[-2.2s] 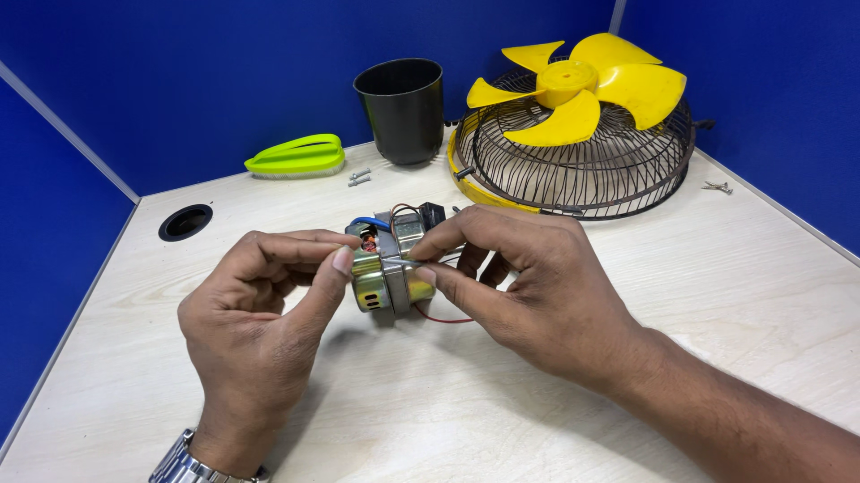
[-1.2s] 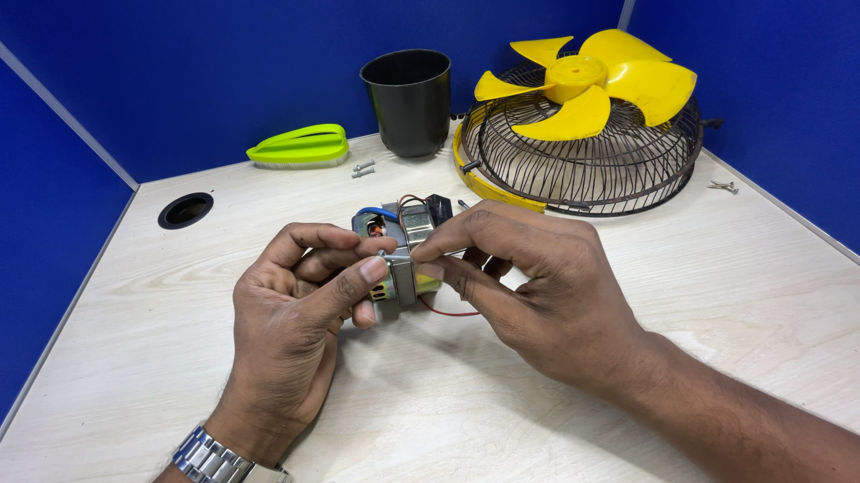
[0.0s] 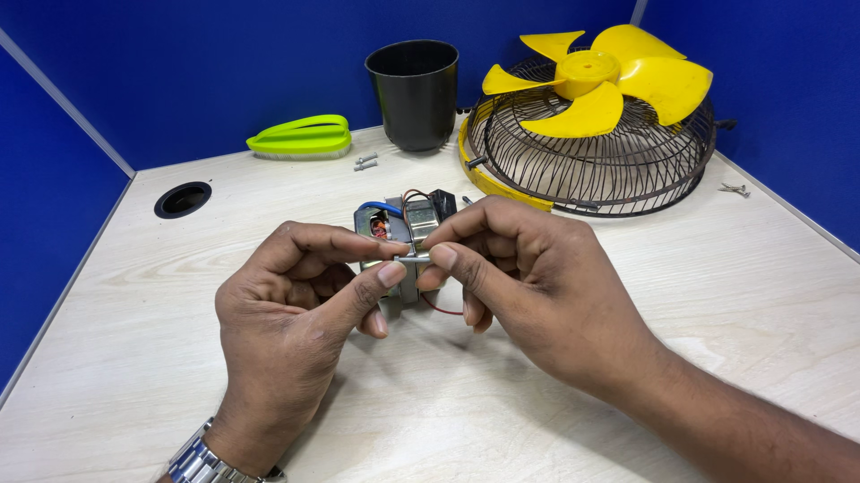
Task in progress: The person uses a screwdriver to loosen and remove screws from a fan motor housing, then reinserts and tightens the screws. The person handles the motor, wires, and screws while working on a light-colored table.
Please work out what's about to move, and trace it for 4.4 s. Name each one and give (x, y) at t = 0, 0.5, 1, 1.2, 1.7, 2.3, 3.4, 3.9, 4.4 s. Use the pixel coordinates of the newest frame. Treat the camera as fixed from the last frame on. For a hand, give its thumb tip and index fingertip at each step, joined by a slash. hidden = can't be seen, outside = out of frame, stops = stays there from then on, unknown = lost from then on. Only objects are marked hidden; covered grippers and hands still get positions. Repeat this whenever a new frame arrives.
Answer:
silver bolt: (411, 259) (412, 260) (427, 269) (432, 271) (440, 270) (415, 267) (425, 266) (414, 259) (412, 264)
left hand: (388, 272)/(371, 247) (385, 270)/(373, 244) (411, 293)/(400, 264) (417, 297)/(403, 264) (414, 295)/(406, 275) (400, 290)/(391, 272) stops
right hand: (446, 259)/(436, 250) (439, 256)/(426, 251) (451, 237)/(439, 257) (455, 232)/(449, 267) (473, 219)/(454, 303) (445, 262)/(431, 257) (454, 231)/(438, 257) (442, 266)/(438, 247) (439, 255)/(434, 256)

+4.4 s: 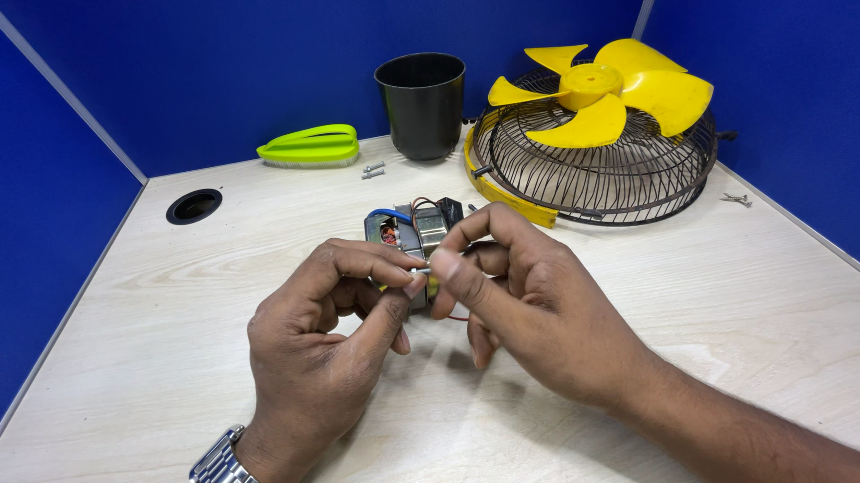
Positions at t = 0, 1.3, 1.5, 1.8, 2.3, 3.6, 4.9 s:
silver bolt: (422, 271) (424, 267) (426, 267) (423, 269) (425, 270) (420, 279) (389, 242)
left hand: (407, 294)/(405, 275) (410, 288)/(396, 267) (411, 286)/(397, 263) (411, 285)/(393, 258) (408, 283)/(375, 238) (411, 289)/(373, 232) (366, 251)/(339, 223)
right hand: (449, 262)/(442, 263) (455, 266)/(447, 272) (453, 262)/(446, 273) (452, 271)/(443, 283) (449, 274)/(442, 274) (450, 272)/(448, 275) (478, 227)/(463, 248)

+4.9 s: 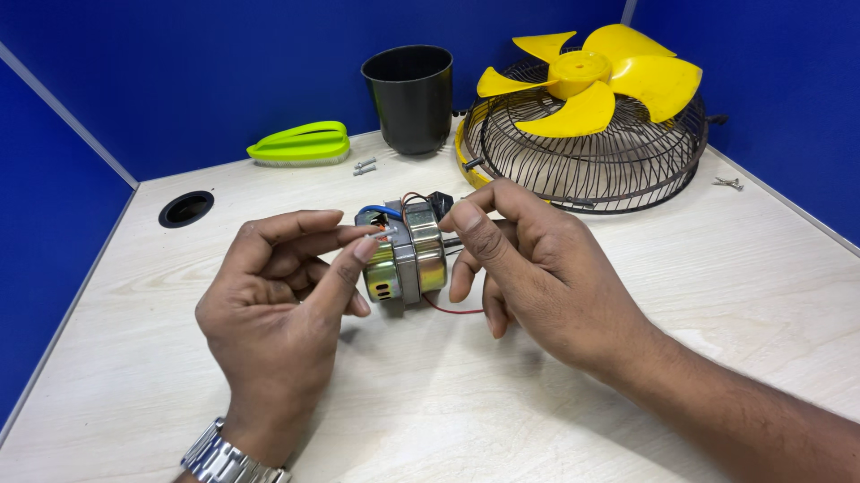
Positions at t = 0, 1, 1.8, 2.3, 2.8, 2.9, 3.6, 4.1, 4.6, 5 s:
metal fan motor with wires: (400, 255) (400, 255) (400, 251) (407, 257) (402, 263) (402, 264) (408, 260) (411, 264) (419, 262) (419, 262)
silver bolt: (380, 235) (371, 177) stops
black-handled screwdriver: hidden (476, 205) (476, 205) (476, 205) (476, 205) (476, 205) (476, 205) (476, 205) (476, 205) (535, 251)
left hand: (358, 245)/(330, 217) (364, 190)/(351, 165) (372, 246)/(370, 223) (388, 296)/(368, 222) (380, 274)/(376, 217) (381, 281)/(378, 219) (372, 289)/(352, 186) (295, 283)/(337, 264) (369, 296)/(357, 298) (383, 287)/(372, 219)
right hand: (468, 217)/(456, 240) (467, 229)/(468, 244) (439, 282)/(448, 225) (446, 309)/(465, 253) (445, 313)/(459, 249) (444, 310)/(458, 249) (461, 308)/(464, 192) (447, 340)/(467, 239) (499, 227)/(517, 238) (527, 267)/(552, 240)

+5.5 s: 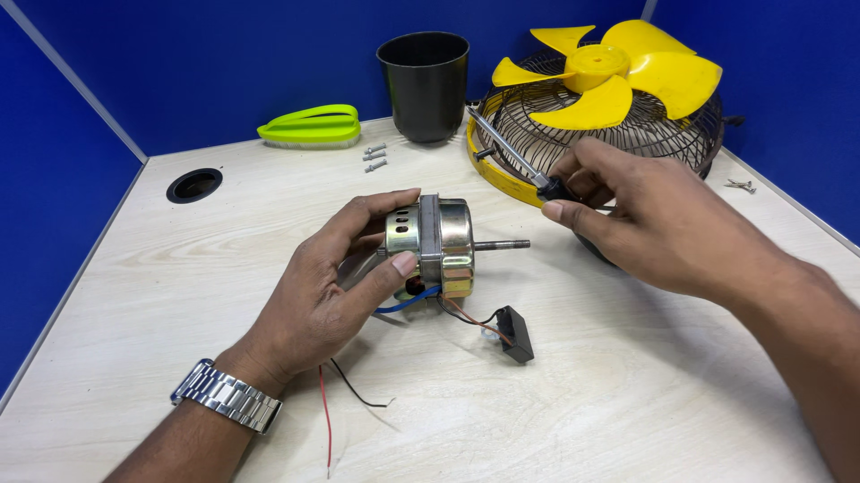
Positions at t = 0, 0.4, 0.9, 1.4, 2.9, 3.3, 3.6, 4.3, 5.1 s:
black-handled screwdriver: (548, 186) (569, 247) (566, 255) (566, 253) (564, 245) (565, 246) (563, 253) stops
right hand: (548, 220)/(560, 193) (597, 264)/(579, 244) (589, 271)/(587, 249) (589, 271)/(586, 247) (590, 262)/(593, 240) (597, 266)/(593, 243) (584, 276)/(599, 256) (587, 278)/(586, 252) (584, 272)/(577, 255)

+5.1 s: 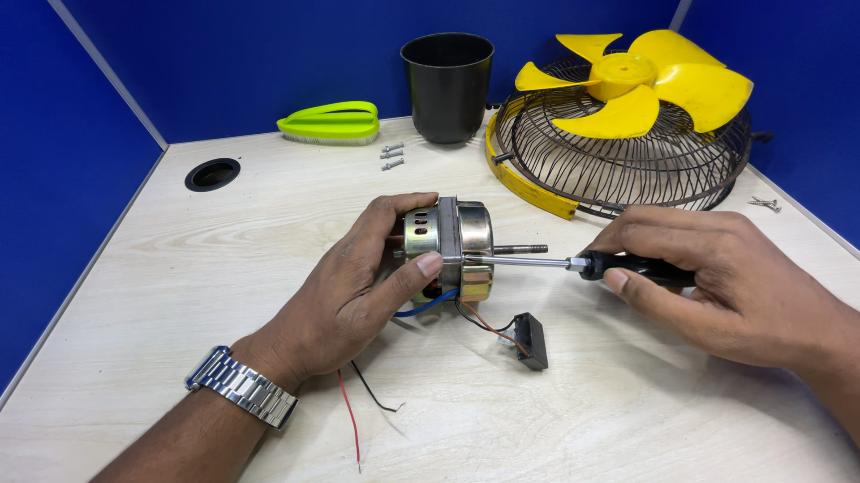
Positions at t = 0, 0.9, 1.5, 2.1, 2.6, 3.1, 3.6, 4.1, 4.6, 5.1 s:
left hand: (433, 257)/(433, 210) (425, 244)/(431, 207) (430, 251)/(431, 205) (430, 256)/(434, 208) (434, 259)/(434, 208) (426, 244)/(430, 212) (422, 240)/(431, 211) (419, 244)/(435, 210) (418, 244)/(436, 213) (418, 262)/(437, 208)
right hand: (605, 281)/(597, 264) (605, 284)/(589, 253) (604, 293)/(608, 262) (615, 285)/(608, 265) (609, 297)/(606, 272) (608, 293)/(602, 262) (619, 287)/(607, 268) (605, 304)/(602, 263) (614, 293)/(601, 270) (612, 296)/(598, 273)

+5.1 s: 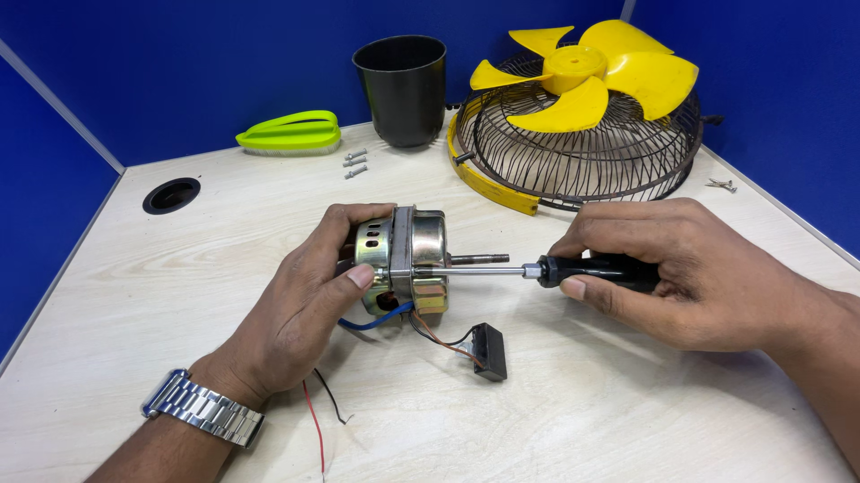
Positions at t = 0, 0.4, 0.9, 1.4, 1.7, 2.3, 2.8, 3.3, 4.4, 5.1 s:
left hand: (370, 277)/(391, 218) (380, 285)/(393, 220) (373, 254)/(394, 222) (370, 260)/(389, 222) (371, 264)/(389, 226) (363, 254)/(391, 225) (368, 265)/(391, 224) (367, 267)/(393, 221) (371, 273)/(390, 224) (371, 257)/(391, 226)

